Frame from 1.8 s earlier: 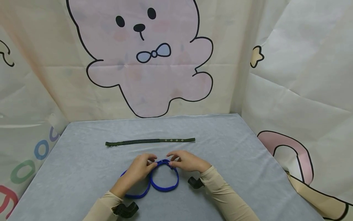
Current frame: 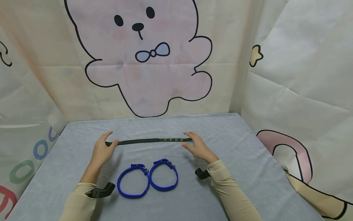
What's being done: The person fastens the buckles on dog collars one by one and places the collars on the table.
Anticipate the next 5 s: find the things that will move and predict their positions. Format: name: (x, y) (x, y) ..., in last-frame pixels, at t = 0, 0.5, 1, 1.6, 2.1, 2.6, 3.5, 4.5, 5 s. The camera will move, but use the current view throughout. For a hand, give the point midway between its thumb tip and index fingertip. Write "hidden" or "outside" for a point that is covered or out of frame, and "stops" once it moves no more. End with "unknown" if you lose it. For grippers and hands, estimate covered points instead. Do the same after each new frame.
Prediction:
dark green dog collar: (149, 141) (149, 141) (149, 140) (150, 140) (151, 141) (152, 146) (155, 156) (154, 174) (152, 175)
left hand: (116, 136) (110, 138) (109, 142) (111, 140) (111, 134) (113, 131) (119, 129) (131, 134) (134, 135)
right hand: (185, 139) (189, 137) (191, 136) (192, 136) (192, 134) (193, 131) (190, 131) (176, 146) (173, 150)

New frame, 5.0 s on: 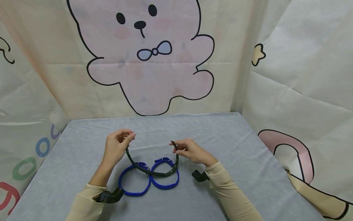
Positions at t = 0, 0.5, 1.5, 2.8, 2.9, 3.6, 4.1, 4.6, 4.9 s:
left hand: (136, 133) (140, 140) (159, 148) (165, 157) (165, 157) (166, 156) (167, 157) stops
right hand: (174, 149) (172, 149) (165, 156) (163, 153) (163, 154) (164, 152) (167, 148) stops

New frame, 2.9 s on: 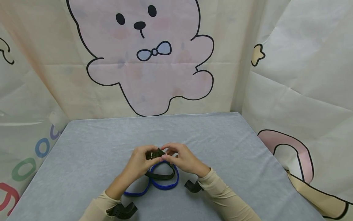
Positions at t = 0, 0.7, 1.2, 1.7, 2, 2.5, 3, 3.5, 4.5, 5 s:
right hand: (163, 154) (163, 152) (167, 148) (167, 146) (167, 146) (167, 147) (169, 145) (171, 140) (169, 143) (168, 145)

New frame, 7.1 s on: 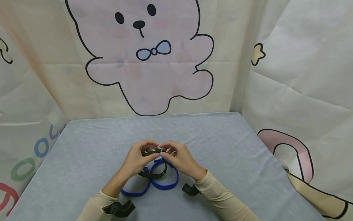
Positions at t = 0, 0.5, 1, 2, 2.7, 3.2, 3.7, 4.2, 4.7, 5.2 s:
left hand: (161, 150) (161, 152) (163, 153) (164, 157) (165, 155) (167, 154) (168, 155) (166, 156) (164, 157) (163, 154)
right hand: (161, 151) (162, 151) (162, 151) (162, 151) (172, 140) (172, 139) (171, 140) (167, 143) (164, 148) (163, 148)

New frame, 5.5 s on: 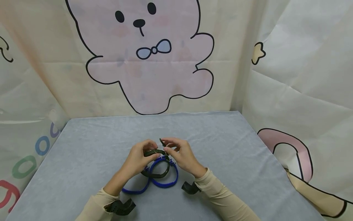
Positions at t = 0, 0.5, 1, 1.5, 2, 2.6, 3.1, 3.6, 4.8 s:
dark green dog collar: (154, 176) (154, 176) (153, 177) (152, 175) (151, 176) (152, 177) (152, 177) (153, 176) (160, 167)
left hand: (161, 153) (161, 151) (161, 151) (161, 151) (160, 151) (162, 151) (161, 150) (161, 147) (154, 141)
right hand: (164, 145) (165, 145) (165, 146) (165, 148) (165, 150) (164, 150) (164, 150) (163, 148) (170, 141)

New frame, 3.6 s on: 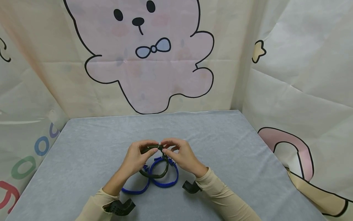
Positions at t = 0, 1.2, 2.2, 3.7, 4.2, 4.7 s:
dark green dog collar: (153, 176) (160, 167) (170, 167) (187, 168) stops
left hand: (160, 147) (153, 141) (164, 143) (182, 147) stops
right hand: (163, 148) (170, 141) (178, 141) (194, 145) (194, 147) (193, 147)

